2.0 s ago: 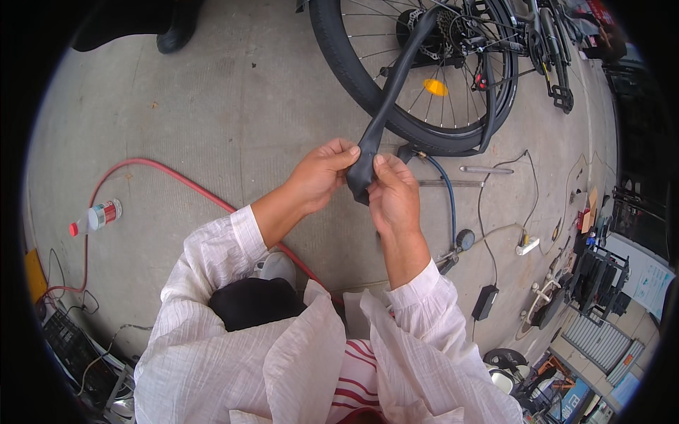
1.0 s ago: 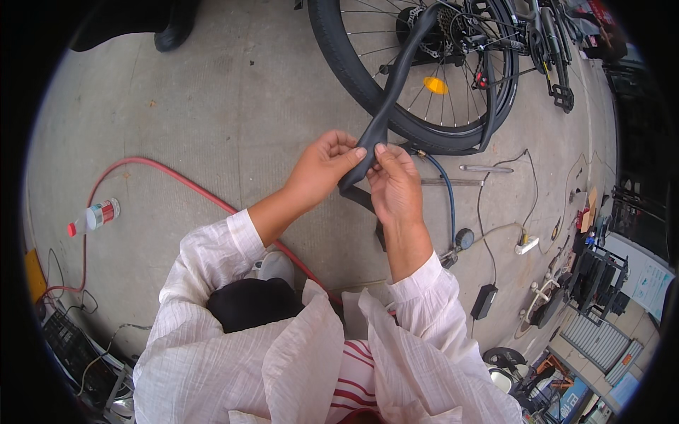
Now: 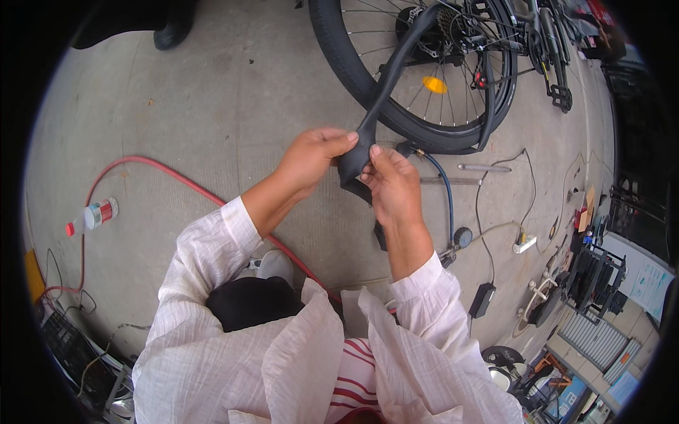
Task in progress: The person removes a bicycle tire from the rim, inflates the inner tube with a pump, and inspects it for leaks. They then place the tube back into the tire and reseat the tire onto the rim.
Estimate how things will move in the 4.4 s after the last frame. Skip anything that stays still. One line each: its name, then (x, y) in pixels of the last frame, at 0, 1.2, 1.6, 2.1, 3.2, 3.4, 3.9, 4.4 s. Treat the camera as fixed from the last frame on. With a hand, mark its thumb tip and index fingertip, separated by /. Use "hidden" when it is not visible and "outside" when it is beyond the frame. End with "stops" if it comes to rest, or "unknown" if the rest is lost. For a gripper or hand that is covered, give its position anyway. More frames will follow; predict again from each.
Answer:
black rubber inner tube: (358, 155) (358, 158) (356, 158) (354, 161) (355, 159) (354, 155) (342, 156) (319, 155)
left hand: (354, 135)/(362, 146) (351, 135)/(364, 149) (349, 137)/(359, 149) (349, 139)/(358, 152) (350, 138)/(360, 152) (349, 137)/(359, 151) (336, 132)/(346, 141) (305, 109)/(314, 117)
right hand: (377, 146)/(369, 154) (380, 149)/(371, 156) (378, 149)/(369, 157) (371, 147)/(363, 158) (375, 147)/(366, 159) (379, 149)/(364, 158) (370, 163)/(358, 165) (401, 293)/(414, 287)

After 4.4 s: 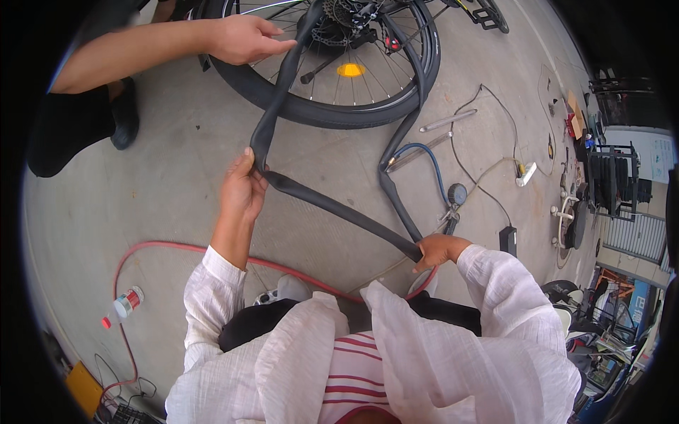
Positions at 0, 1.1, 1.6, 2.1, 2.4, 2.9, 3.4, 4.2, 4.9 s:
black rubber inner tube: (278, 180) (268, 210) (268, 209) (272, 206) (268, 201) (261, 203) (276, 206) (285, 176) (301, 157)
tire inflator with blue hose and gauge: (437, 170) (439, 183) (445, 179) (465, 189) (473, 196) (472, 195) (436, 182) (448, 176) (448, 176)
bicycle rear wheel with black tire: (331, 26) (331, 26) (331, 26) (331, 26) (331, 26) (331, 26) (331, 26) (331, 26) (306, 31)
left hand: (246, 149)/(256, 152) (255, 154)/(261, 165) (248, 160)/(254, 168) (253, 152)/(258, 162) (248, 149)/(252, 159) (239, 149)/(242, 158) (258, 151)/(263, 162) (279, 145)/(288, 155) (293, 153)/(299, 159)
right hand: (414, 271)/(426, 260) (378, 168)/(372, 160) (384, 181)/(383, 176) (414, 181)/(417, 177) (410, 174)/(410, 173) (417, 165)/(418, 166) (466, 144)/(467, 150) (471, 170)/(467, 177) (319, 136)/(327, 134)

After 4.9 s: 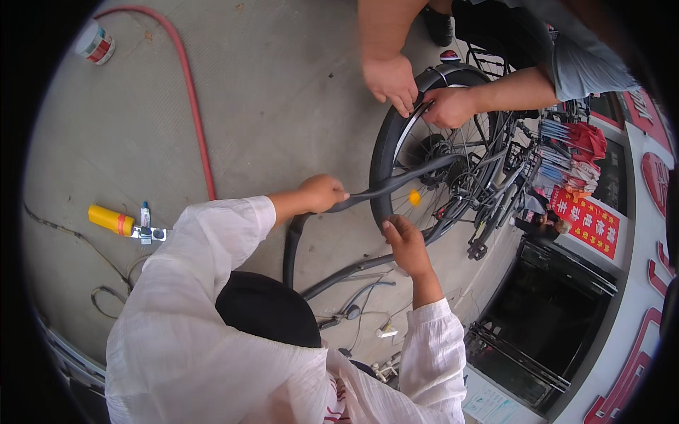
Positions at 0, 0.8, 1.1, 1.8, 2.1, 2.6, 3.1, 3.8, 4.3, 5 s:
black rubber inner tube: (345, 201) (381, 192) (381, 199) (355, 207) (352, 203) (348, 201) stops
left hand: (348, 195)/(339, 198) (345, 203)/(345, 199) (342, 209)/(342, 205) (346, 218)/(339, 215) (344, 213)/(337, 210) (342, 209)/(335, 207) (340, 207)/(333, 204) stops
right hand: (386, 224)/(384, 224) (285, 156)/(305, 135) (267, 159)/(289, 138) (409, 147)/(423, 140) (405, 146)/(410, 139) (404, 147)/(412, 129) (406, 154)/(411, 140) (418, 144)/(413, 140) (417, 148)/(411, 142) (410, 145)/(410, 138)

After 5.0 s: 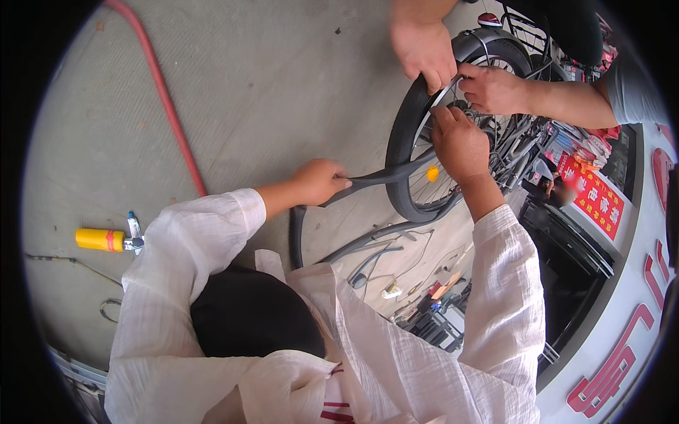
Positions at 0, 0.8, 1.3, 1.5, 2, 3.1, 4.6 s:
black rubber inner tube: (359, 182) (365, 245) stops
bicycle rear wheel with black tire: (458, 125) (463, 137) (453, 132) (451, 131) (461, 144) (457, 140) (464, 149)
left hand: (348, 184)/(341, 182) (402, 117)/(380, 97) (408, 99)/(392, 88) (406, 100)/(393, 91) (411, 95)/(410, 97) (372, 95)/(396, 100) (408, 94)/(408, 104)
right hand: (437, 122)/(437, 114) (381, 222)/(370, 228) (394, 212)/(382, 210) (397, 212)/(385, 213) (395, 217)/(411, 204) (389, 214)/(407, 198) (384, 217)/(407, 196)

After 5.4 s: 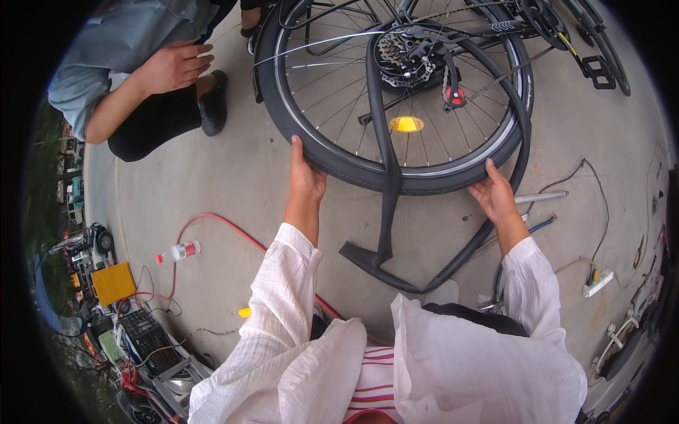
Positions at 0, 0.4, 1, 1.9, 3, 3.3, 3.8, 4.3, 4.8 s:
black rubber inner tube: (384, 249) (384, 249) (384, 249) (384, 249) (384, 249) (372, 249) (319, 244) (296, 242) (296, 242)
left hand: (294, 137)/(312, 137) (341, 160)/(362, 160) (307, 154)/(340, 156) (311, 157)/(360, 159) (322, 163)/(356, 172) (384, 240)/(384, 238) (323, 211)/(328, 211) (372, 194)/(372, 163) (374, 176)/(371, 168)
right hand: (490, 159)/(476, 164) (477, 166)/(466, 170) (482, 165)/(470, 171) (480, 164)/(470, 170) (477, 166)/(465, 171) (430, 203)/(426, 211) (454, 148)/(460, 138) (437, 195)/(436, 177) (435, 184)/(440, 176)

